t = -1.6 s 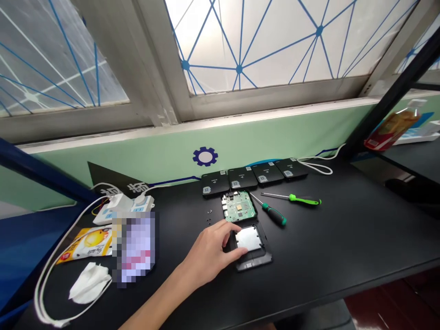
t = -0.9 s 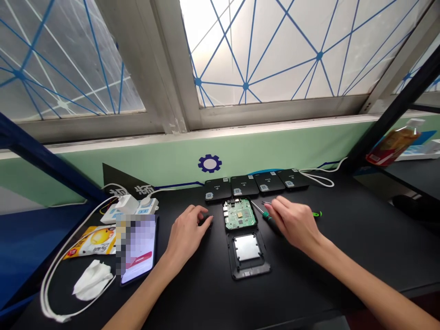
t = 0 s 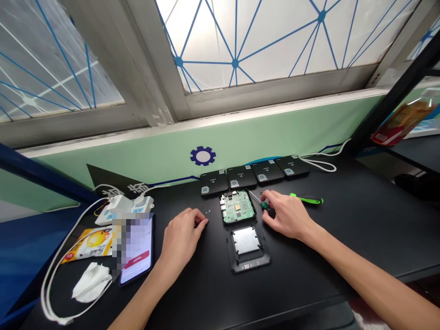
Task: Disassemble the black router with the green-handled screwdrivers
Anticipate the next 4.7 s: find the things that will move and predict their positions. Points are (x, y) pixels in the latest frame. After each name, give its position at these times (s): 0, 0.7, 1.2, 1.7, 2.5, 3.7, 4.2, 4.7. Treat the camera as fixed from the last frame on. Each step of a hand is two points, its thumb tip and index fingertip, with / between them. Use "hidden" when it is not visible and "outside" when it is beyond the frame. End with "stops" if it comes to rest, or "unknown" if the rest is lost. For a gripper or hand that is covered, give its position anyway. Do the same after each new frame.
dark green and black screwdriver: (265, 206) (265, 198) (261, 215) (262, 213) (262, 217) (261, 220) (260, 222) (262, 207)
left hand: (203, 219)/(202, 225) (215, 213)/(216, 214) (229, 226)/(230, 219) (227, 220)/(230, 221) (232, 229)/(236, 228) (230, 232)/(235, 222) (230, 232)/(235, 226) (225, 225)/(227, 227)
right hand: (267, 209)/(265, 204) (270, 199)/(258, 190) (261, 212)/(260, 211) (262, 210)/(262, 211) (260, 208)/(268, 215) (260, 216)/(266, 219) (260, 221)/(263, 220) (266, 205)/(263, 204)

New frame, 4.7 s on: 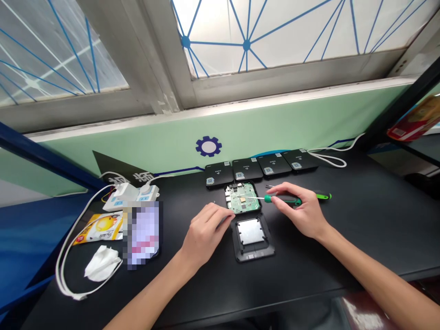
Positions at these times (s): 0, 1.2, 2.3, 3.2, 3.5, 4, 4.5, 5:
dark green and black screwdriver: (270, 199) (281, 188) (278, 179) stops
lime green and black screwdriver: (318, 195) (318, 195) (281, 213) (268, 214) (262, 207) (278, 192) (276, 194) (276, 195)
left hand: (230, 216)/(233, 217) (232, 219)/(238, 219) (249, 234)/(250, 235) (238, 229)/(245, 226) (228, 213)/(231, 215) (230, 211)/(232, 214) (236, 216)/(233, 213) (238, 217)/(233, 215)
right hand: (272, 198)/(269, 197) (283, 190)/(280, 188) (259, 212)/(261, 215) (258, 215)/(247, 211) (265, 211)/(258, 190) (285, 181)/(280, 187) (283, 184)/(282, 190) (280, 185)/(281, 191)

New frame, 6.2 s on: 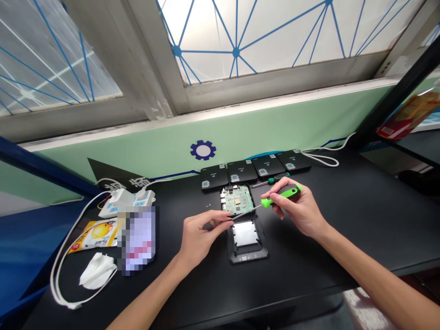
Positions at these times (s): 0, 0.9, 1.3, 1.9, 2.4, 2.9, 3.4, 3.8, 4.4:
lime green and black screwdriver: (267, 203) (261, 199) (262, 206) (265, 207) (263, 207) (265, 199) (268, 194) (262, 195) (256, 201)
left hand: (232, 222)/(231, 217) (253, 220)/(253, 206) (256, 221)/(254, 224) (258, 219)/(253, 225) (259, 229)/(254, 220) (256, 236)/(253, 221) (253, 240)/(254, 220) (253, 239)/(252, 219) (248, 241)/(248, 221)
right hand: (271, 194)/(273, 196) (253, 195)/(243, 182) (257, 219)/(246, 199) (257, 221)/(251, 199) (257, 215)/(251, 197) (259, 207)/(254, 190) (255, 200)/(255, 192) (255, 198)/(261, 190) (252, 206)/(259, 193)

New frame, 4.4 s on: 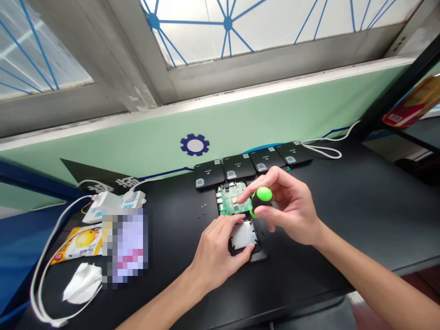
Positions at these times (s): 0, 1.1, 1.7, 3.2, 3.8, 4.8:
right hand: (251, 214)/(258, 196) (250, 215)/(248, 200) (253, 220)/(257, 205) (260, 211)/(248, 189) (259, 214)/(253, 196) (250, 219)/(261, 198)

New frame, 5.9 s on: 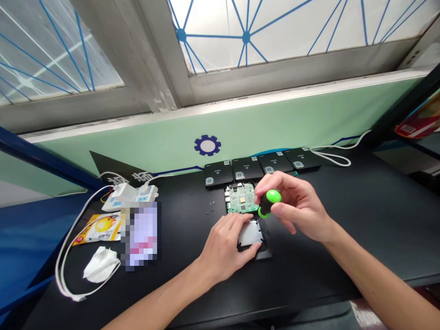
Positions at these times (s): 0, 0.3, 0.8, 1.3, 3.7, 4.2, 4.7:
right hand: (269, 208)/(264, 198) (266, 218)/(267, 198) (261, 221)/(277, 198) (265, 210)/(271, 196) (274, 200)/(262, 195) (273, 204)/(260, 196) (273, 205)/(261, 196)

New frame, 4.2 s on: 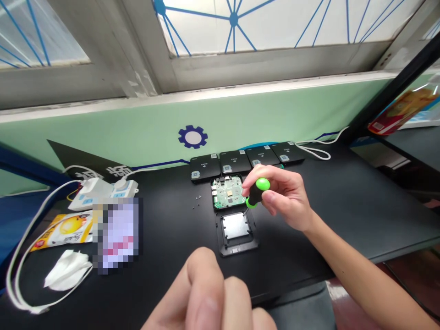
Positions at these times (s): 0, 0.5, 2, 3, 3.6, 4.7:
right hand: (257, 195)/(244, 187) (258, 196)/(245, 187) (260, 190)/(242, 187) (247, 209)/(253, 188) (248, 201)/(241, 188) (245, 204)/(244, 187)

